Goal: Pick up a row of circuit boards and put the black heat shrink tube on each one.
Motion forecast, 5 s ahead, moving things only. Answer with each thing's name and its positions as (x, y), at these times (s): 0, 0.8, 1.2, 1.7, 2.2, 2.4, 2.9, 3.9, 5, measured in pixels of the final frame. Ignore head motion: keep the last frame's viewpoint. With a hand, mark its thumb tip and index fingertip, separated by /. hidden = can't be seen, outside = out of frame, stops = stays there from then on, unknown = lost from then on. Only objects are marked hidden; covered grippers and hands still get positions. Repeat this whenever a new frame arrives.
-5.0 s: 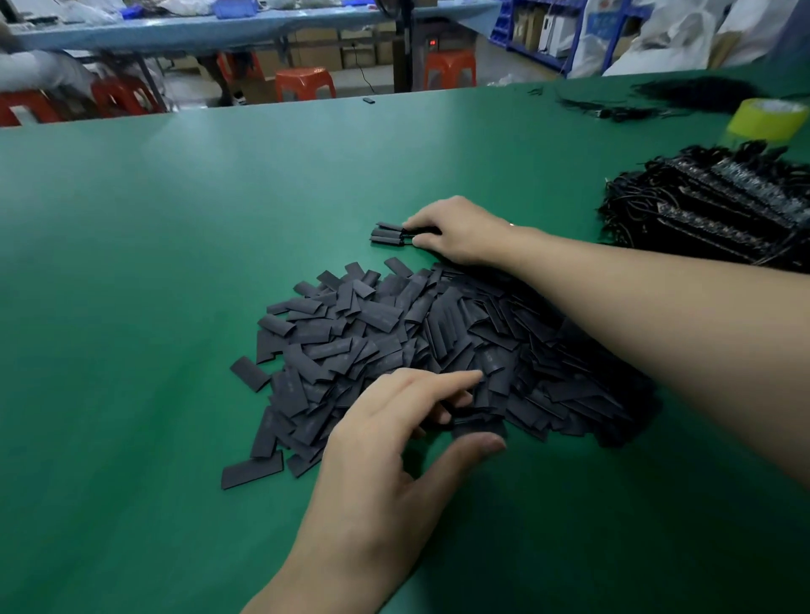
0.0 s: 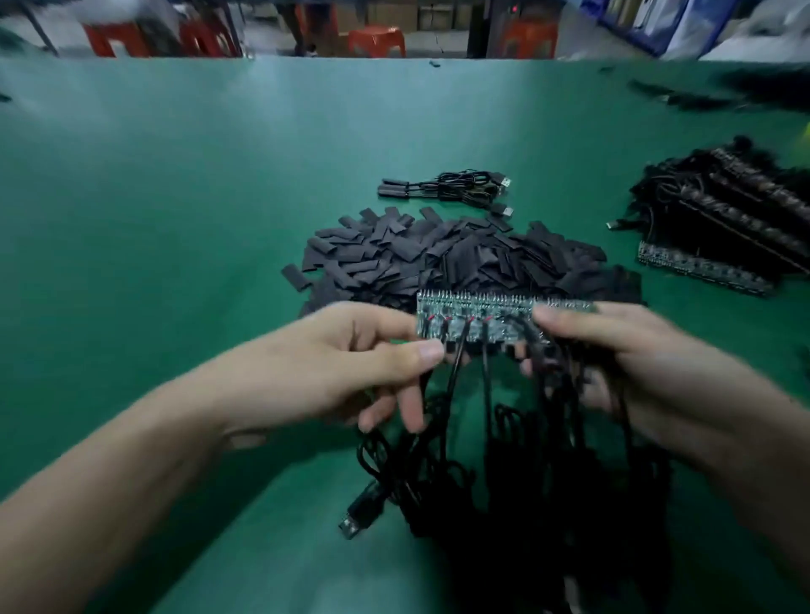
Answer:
row of circuit boards with cables: (504, 319) (483, 341) (480, 343) (491, 335) (463, 367) stops
small circuit board with USB cable: hidden hidden hidden (417, 330) (462, 254) (552, 178) (486, 279) (481, 303) (467, 346)
black heat shrink tube: hidden hidden hidden hidden hidden hidden hidden (431, 318) (444, 353)
left hand: (453, 350)/(427, 406) (443, 355)/(447, 348) (433, 343)/(442, 324) (432, 316)/(435, 284) (387, 270)/(396, 258) (367, 288)/(367, 265) (371, 270)/(375, 268) (433, 328)/(428, 301) (446, 361)/(448, 332)
right hand: (540, 322)/(519, 332) (452, 345)/(457, 351) (445, 348)/(447, 354) (454, 339)/(455, 345) (459, 290)/(441, 339) (572, 200)/(541, 273) (494, 290)/(479, 332) (502, 294)/(491, 349) (469, 333)/(475, 387)

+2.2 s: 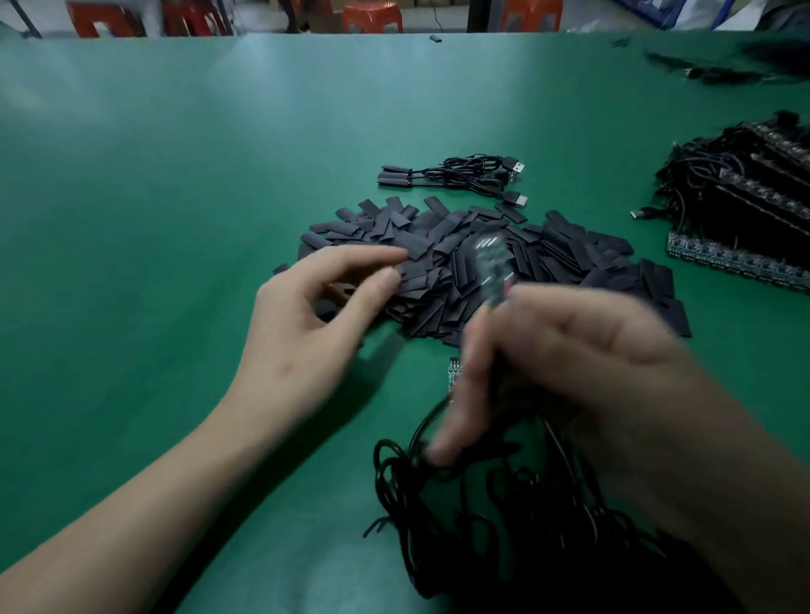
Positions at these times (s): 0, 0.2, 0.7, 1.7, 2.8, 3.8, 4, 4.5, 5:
small circuit board with USB cable: (494, 266) (612, 164) (508, 284) (503, 313) (488, 363) (475, 348) stops
black heat shrink tube: hidden hidden hidden (445, 329) (460, 368) (440, 355) (442, 353) (441, 357) (438, 350)
left hand: (392, 274)/(402, 258) (370, 290)/(368, 264) (374, 271)/(378, 270) (446, 340)/(440, 309) (462, 378)/(464, 344) (451, 361)/(448, 331) (453, 358)/(449, 332) (454, 364)/(450, 334) (458, 358)/(454, 331)
right hand: (490, 311)/(468, 375) (644, 193)/(589, 284) (519, 297)/(500, 345) (529, 303)/(515, 365) (491, 349)/(497, 409) (491, 354)/(486, 355) (494, 352)/(490, 351) (489, 353)/(488, 356) (493, 346)/(490, 348)

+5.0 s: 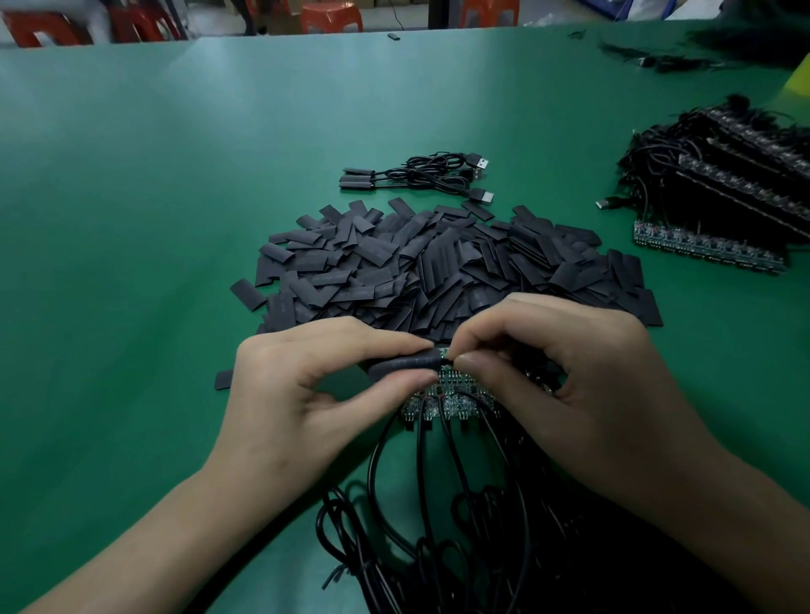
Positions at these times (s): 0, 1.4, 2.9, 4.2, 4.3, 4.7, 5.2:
row of circuit boards with cables: (456, 395) (456, 395) (456, 395) (456, 395) (456, 395) (465, 391) (459, 378)
small circuit board with USB cable: (444, 357) (439, 357) (425, 347) (440, 214) (457, 161) (362, 153) (334, 163)
black heat shrink tube: (405, 363) (402, 360) (415, 322) (418, 209) (437, 158) (349, 155) (321, 159)
left hand: (427, 372)/(421, 342) (427, 375)/(430, 344) (438, 361)/(405, 268) (406, 333)/(365, 237) (427, 355)/(413, 306) (456, 405)/(437, 363) (416, 394)/(416, 336)
right hand: (461, 355)/(459, 358) (462, 349)/(454, 350) (451, 352)/(441, 359) (493, 268)/(484, 256) (498, 193)/(493, 178) (398, 157)/(390, 142) (411, 244)/(412, 260)

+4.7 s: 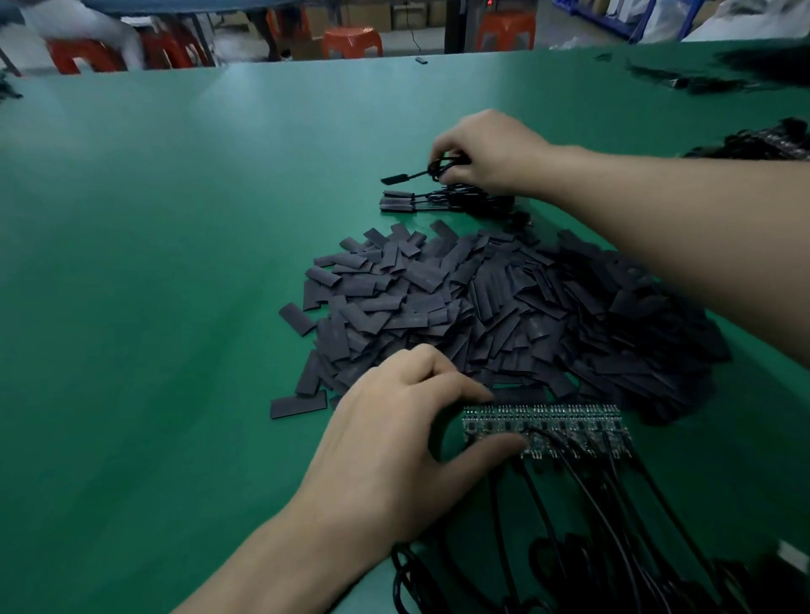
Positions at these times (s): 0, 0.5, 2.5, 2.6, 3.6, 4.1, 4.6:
row of circuit boards with cables: (547, 430) (546, 416) (642, 445) stops
small circuit board with USB cable: (408, 177) (400, 192) stops
small circuit board with USB cable: hidden hidden hidden (626, 274) (541, 211) (586, 254) (621, 288)
left hand: (534, 444)/(499, 395) (490, 431)/(486, 369) (404, 338)/(402, 324) (430, 332)/(429, 339) outside/(564, 603) (538, 455)/(501, 524) (384, 341)/(384, 305)
right hand: (441, 181)/(433, 166) (486, 276)/(477, 289) unknown

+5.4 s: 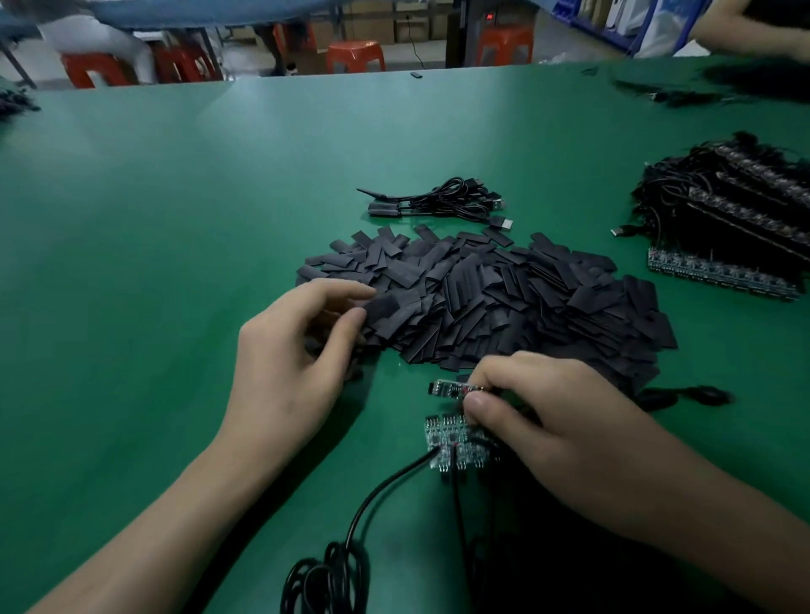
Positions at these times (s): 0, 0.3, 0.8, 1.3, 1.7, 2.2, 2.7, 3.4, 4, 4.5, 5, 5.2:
small circuit board with USB cable: (453, 390) (476, 323) (480, 338) (470, 375) (475, 383) (474, 399) (471, 374) (463, 360) (458, 361) (459, 360) (465, 365) (467, 369)
black heat shrink tube: (378, 308) (453, 356) (427, 362) (429, 372) (442, 382) (450, 402) (434, 376) (438, 353) (446, 337) (447, 339) (458, 345) (459, 355)
left hand: (353, 314)/(369, 301) (428, 358)/(447, 345) (443, 378)/(435, 344) (443, 383)/(438, 357) (446, 392)/(444, 359) (461, 411)/(461, 379) (452, 384)/(446, 356) (445, 364)/(443, 323) (455, 369)/(428, 297) (451, 368)/(427, 308) (464, 392)/(456, 305) (464, 377)/(466, 315)
right hand: (464, 389)/(475, 414) (487, 327)/(476, 370) (497, 336)/(486, 382) (487, 374)/(492, 421) (483, 375)/(487, 425) (474, 402)/(482, 443) (490, 376)/(485, 377) (477, 376)/(480, 387) (475, 381)/(463, 373) (475, 382)/(465, 382) (481, 373)/(471, 368) (475, 377)/(472, 372)

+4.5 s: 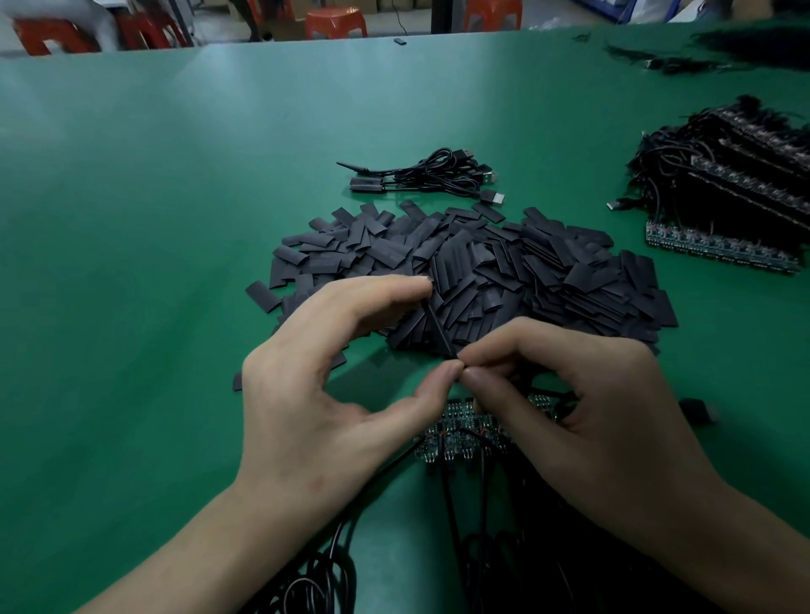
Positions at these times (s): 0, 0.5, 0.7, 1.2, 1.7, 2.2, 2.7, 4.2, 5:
row of circuit boards with cables: (475, 430) (475, 430) (475, 430) (475, 430) (475, 430) (475, 430) (475, 430) (482, 396) (481, 410)
small circuit board with USB cable: (452, 351) (457, 357) (458, 362) (457, 379) (469, 364) (454, 373) (441, 351) (360, 160) (360, 160)
black heat shrink tube: (438, 327) (449, 334) (450, 345) (450, 361) (454, 347) (447, 352) (431, 328) (345, 160) (345, 160)
small circuit board with USB cable: hidden hidden hidden hidden hidden hidden hidden (431, 399) (399, 359)
left hand: (443, 358)/(414, 291) (457, 383)/(448, 286) (457, 367)/(459, 298) (414, 377)/(441, 321) (451, 364)/(462, 314) (437, 378)/(437, 324) (454, 360)/(419, 280) (455, 399)/(432, 349) (418, 363)/(404, 318)
right hand: (469, 372)/(459, 373) (476, 362)/(465, 357) (469, 367)/(466, 361) (479, 374)/(470, 373) (468, 381)/(469, 376) (461, 383)/(461, 381) (475, 390)/(471, 374) (459, 395)/(449, 373) (439, 389)/(441, 373)

